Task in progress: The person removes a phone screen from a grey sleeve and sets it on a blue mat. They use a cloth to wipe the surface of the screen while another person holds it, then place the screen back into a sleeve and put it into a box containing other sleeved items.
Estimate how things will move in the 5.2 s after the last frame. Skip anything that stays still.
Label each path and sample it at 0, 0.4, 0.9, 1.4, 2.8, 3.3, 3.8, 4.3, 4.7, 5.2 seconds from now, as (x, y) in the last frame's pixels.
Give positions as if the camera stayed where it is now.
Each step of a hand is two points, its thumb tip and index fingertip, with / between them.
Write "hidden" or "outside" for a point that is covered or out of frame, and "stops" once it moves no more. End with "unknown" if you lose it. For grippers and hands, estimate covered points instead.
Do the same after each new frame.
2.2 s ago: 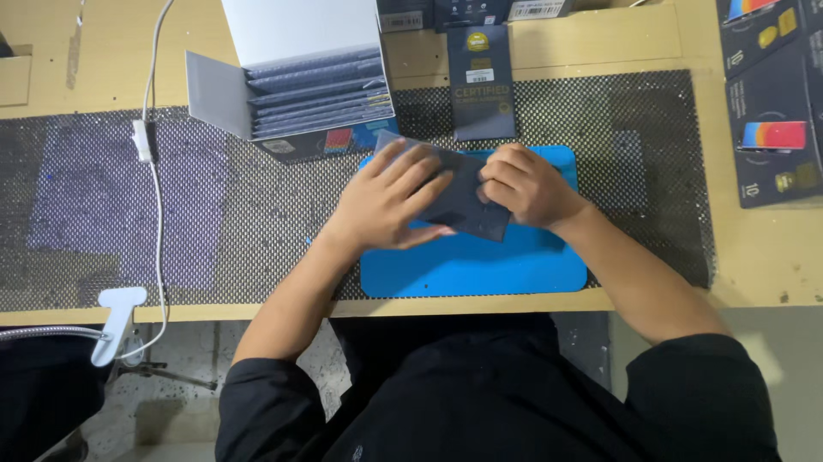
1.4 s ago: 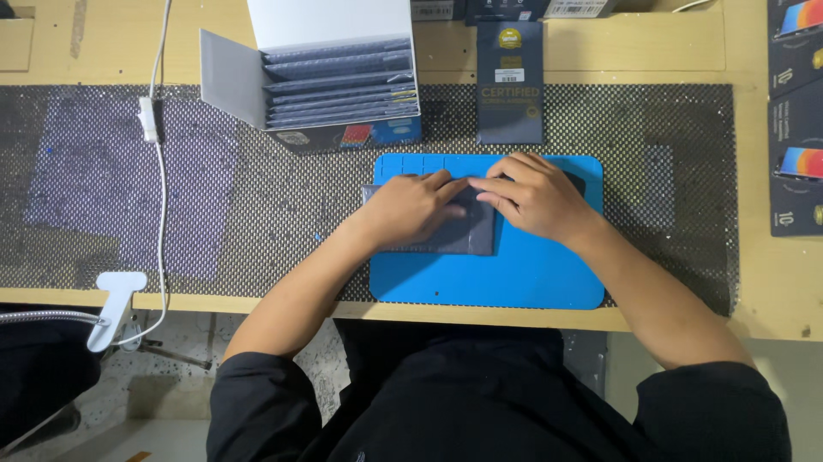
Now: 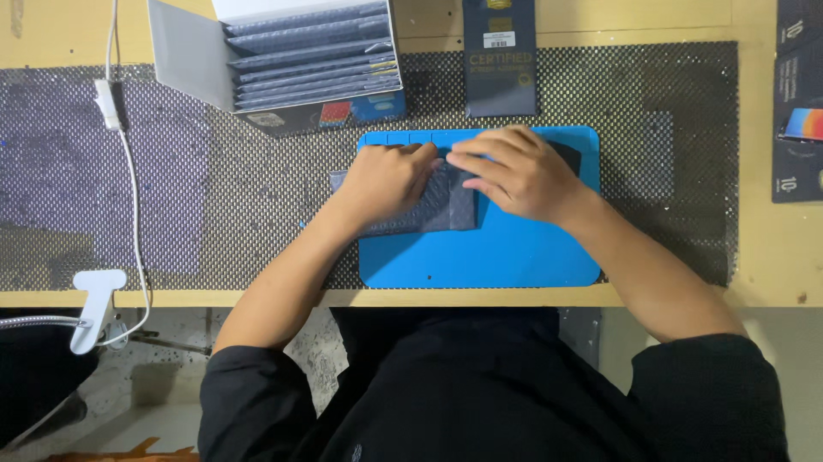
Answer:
grey bubble-wrap sleeve: (406, 203) (408, 207) (400, 195) (396, 191) (410, 186) (412, 173) (397, 176) (393, 176) stops
left hand: (432, 166)/(429, 164) (436, 175)/(440, 168) (427, 161)/(424, 159) (421, 152)/(416, 152) (423, 151)/(416, 153) (406, 139)/(403, 138) (408, 138)/(398, 140) (409, 140)/(399, 140) (409, 141)/(401, 139) (415, 147)/(412, 133)
right hand: (461, 181)/(451, 157) (451, 192)/(465, 189) (466, 187)/(470, 182) (450, 191)/(436, 181) (477, 183)/(486, 188) (500, 158)/(495, 156) (507, 133)/(508, 128) (495, 145)/(494, 145) (495, 134)/(489, 150) (456, 199)/(446, 185)

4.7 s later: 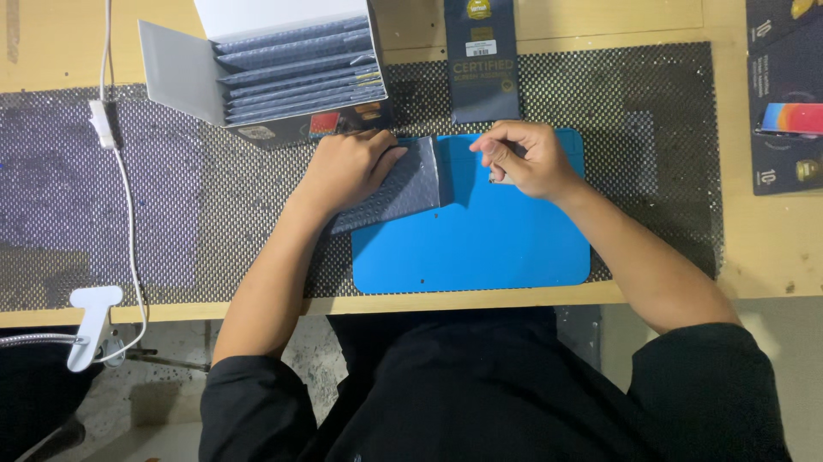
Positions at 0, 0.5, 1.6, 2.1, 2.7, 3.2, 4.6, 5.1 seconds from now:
grey bubble-wrap sleeve: (383, 186) (380, 185) (408, 181) (413, 166) (416, 156) (416, 149) (471, 94) (456, 55)
phone screen with orange flex cable: hidden hidden hidden (471, 129) (476, 125) (488, 121) (553, 113) (504, 150)
small blue sticker: hidden hidden hidden hidden hidden hidden (558, 150) (509, 186)
left hand: (400, 150)/(391, 149) (405, 156)/(402, 143) (434, 215)/(442, 149) (446, 188)/(443, 121) (452, 202)/(443, 119) (433, 190)/(449, 125) (510, 99)/(455, 88) (479, 169)/(491, 150)
right hand: (482, 141)/(477, 156) (446, 205)/(436, 191) (472, 176)/(483, 175) (476, 149)/(487, 139) (489, 119)/(498, 125) (503, 104)/(508, 118) (626, 58)/(619, 82) (551, 90)/(544, 113)

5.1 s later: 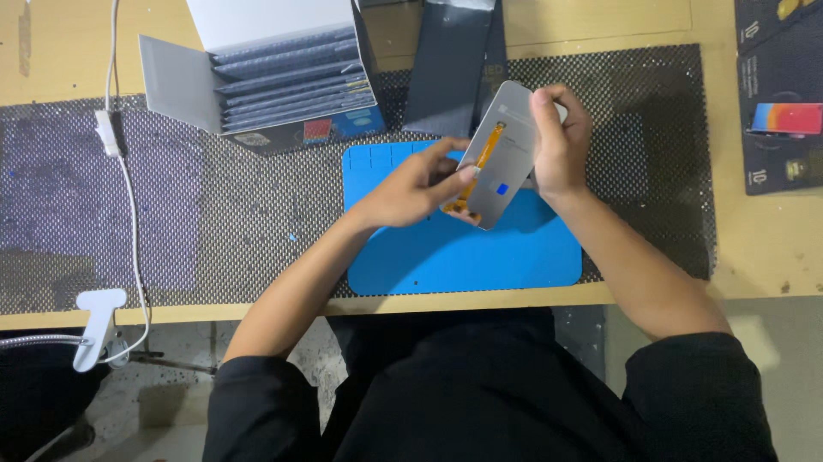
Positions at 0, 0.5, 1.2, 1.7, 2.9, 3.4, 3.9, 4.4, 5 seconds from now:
phone screen with orange flex cable: (496, 154) (414, 107) (406, 117) (425, 119) (412, 119) (408, 117) (413, 122) (421, 116) (442, 90)
small blue sticker: (502, 189) (434, 141) (423, 145) hidden hidden hidden hidden (458, 143) (466, 132)
left hand: (471, 172)/(484, 154) (421, 155)/(406, 134) (417, 145)/(409, 128) (422, 156)/(425, 125) (424, 161)/(401, 109) (417, 157)/(386, 93) (417, 169)/(396, 102) (442, 236)/(395, 113) (430, 195)/(445, 160)
right hand: (541, 95)/(536, 117) (443, 178)/(436, 167) (449, 170)/(447, 124) (447, 154)/(442, 143) (427, 205)/(419, 200) (448, 174)/(442, 145) (462, 162)/(475, 153) (454, 169)/(467, 172) (461, 163)/(464, 155)

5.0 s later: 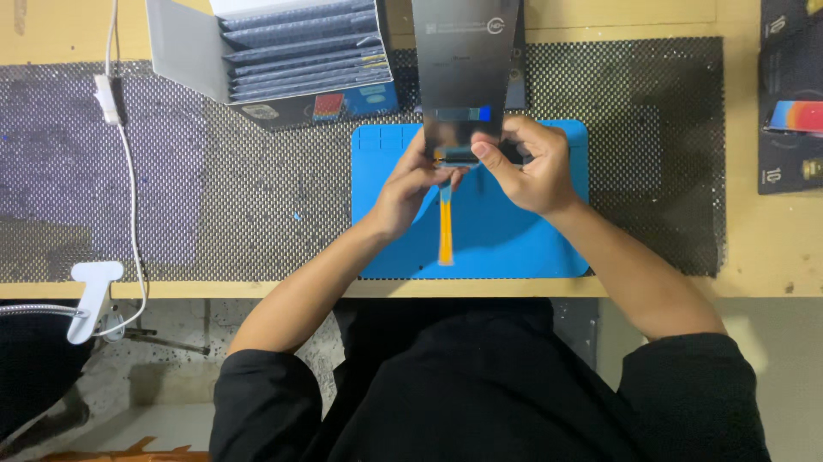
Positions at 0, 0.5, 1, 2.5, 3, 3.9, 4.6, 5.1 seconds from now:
phone screen with orange flex cable: (463, 67) (484, 62) (494, 65) (580, 35) (548, 51) (480, 77) (456, 149) (470, 100)
small blue sticker: (485, 113) (502, 100) (507, 100) (604, 34) (568, 49) (501, 97) (476, 147) (490, 126)
left hand: (444, 176)/(461, 141) (466, 165)/(469, 157) (456, 159)/(477, 176) (489, 193)/(491, 165) (492, 217)/(492, 205) (481, 175)/(488, 157) (467, 175)/(470, 171) (468, 201)/(466, 151)
right hand: (478, 144)/(481, 137) (490, 133)/(490, 133) (494, 133)/(491, 131) (585, 67)/(575, 90) (556, 80)/(544, 73) (503, 120)/(494, 125) (486, 154)/(480, 175) (490, 157)/(485, 161)

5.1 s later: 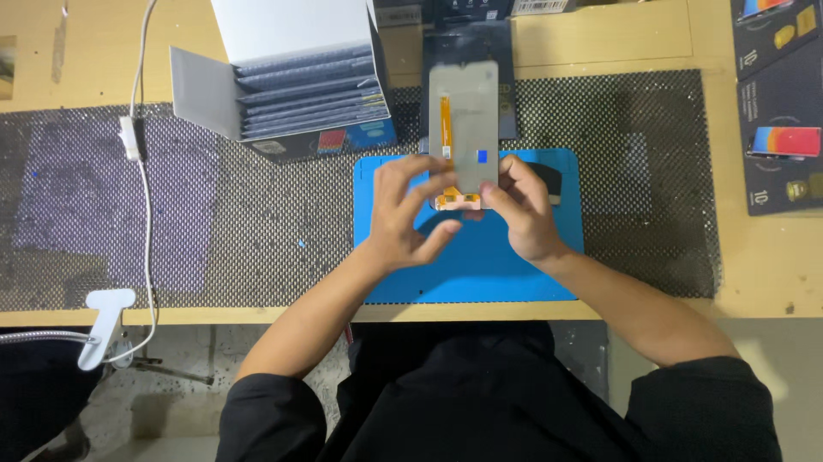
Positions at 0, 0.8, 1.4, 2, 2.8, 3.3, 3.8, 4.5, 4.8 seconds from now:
phone screen with orange flex cable: (463, 133) (430, 143) (451, 140) (434, 130) (428, 130) (426, 129) (430, 129) (453, 143) (454, 146)
small blue sticker: (482, 157) (456, 166) (471, 162) (438, 167) (400, 173) (394, 175) (460, 150) (480, 164) (477, 169)
left hand: (462, 225)/(459, 180) (445, 175)/(423, 144) (463, 193)/(446, 147) (450, 182)/(431, 144) (430, 166)/(420, 129) (425, 167)/(422, 130) (440, 175)/(426, 141) (457, 182)/(449, 141) (443, 178)/(445, 154)
right hand: (483, 185)/(480, 188) (455, 193)/(460, 171) (472, 164)/(470, 158) (443, 201)/(445, 205) (490, 187)/(460, 160) (453, 193)/(467, 131) (457, 191)/(467, 136) (461, 163)/(479, 179) (470, 165)/(486, 193)

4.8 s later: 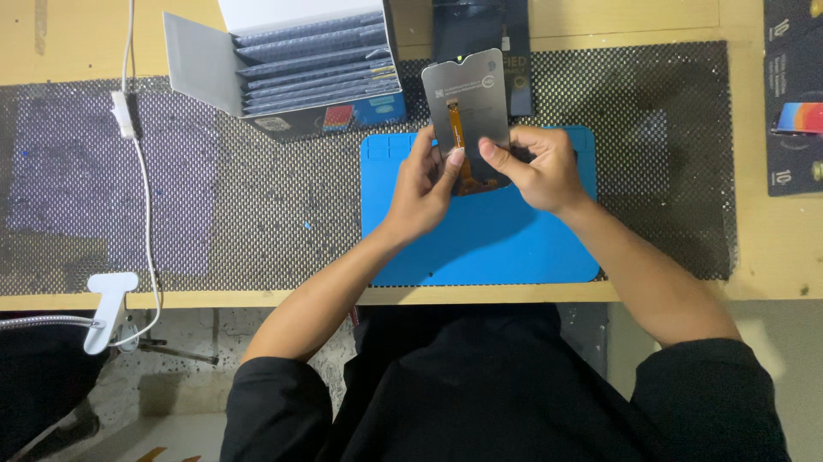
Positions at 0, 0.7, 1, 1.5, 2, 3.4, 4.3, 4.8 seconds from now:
phone screen with orange flex cable: (468, 121) (469, 128) (466, 127) (464, 128) (479, 137) (500, 137) (431, 78) (440, 76)
small blue sticker: (492, 145) (487, 157) (484, 158) (478, 158) hidden hidden hidden hidden
clear protective film: hidden hidden hidden hidden hidden (504, 133) (507, 146) (480, 160)
left hand: (456, 155)/(458, 129) (468, 154)/(468, 129) (457, 153)/(458, 128) (469, 153)/(464, 126) (457, 152)/(468, 119) (501, 212)/(505, 156) (460, 159)/(426, 106) (465, 168)/(430, 97)
right hand: (484, 141)/(500, 171) (463, 154)/(477, 159) (472, 149)/(477, 155) (471, 153)/(474, 157) (469, 156)/(479, 158) (545, 83)/(556, 73) (586, 130)/(590, 127) (519, 190)/(538, 184)

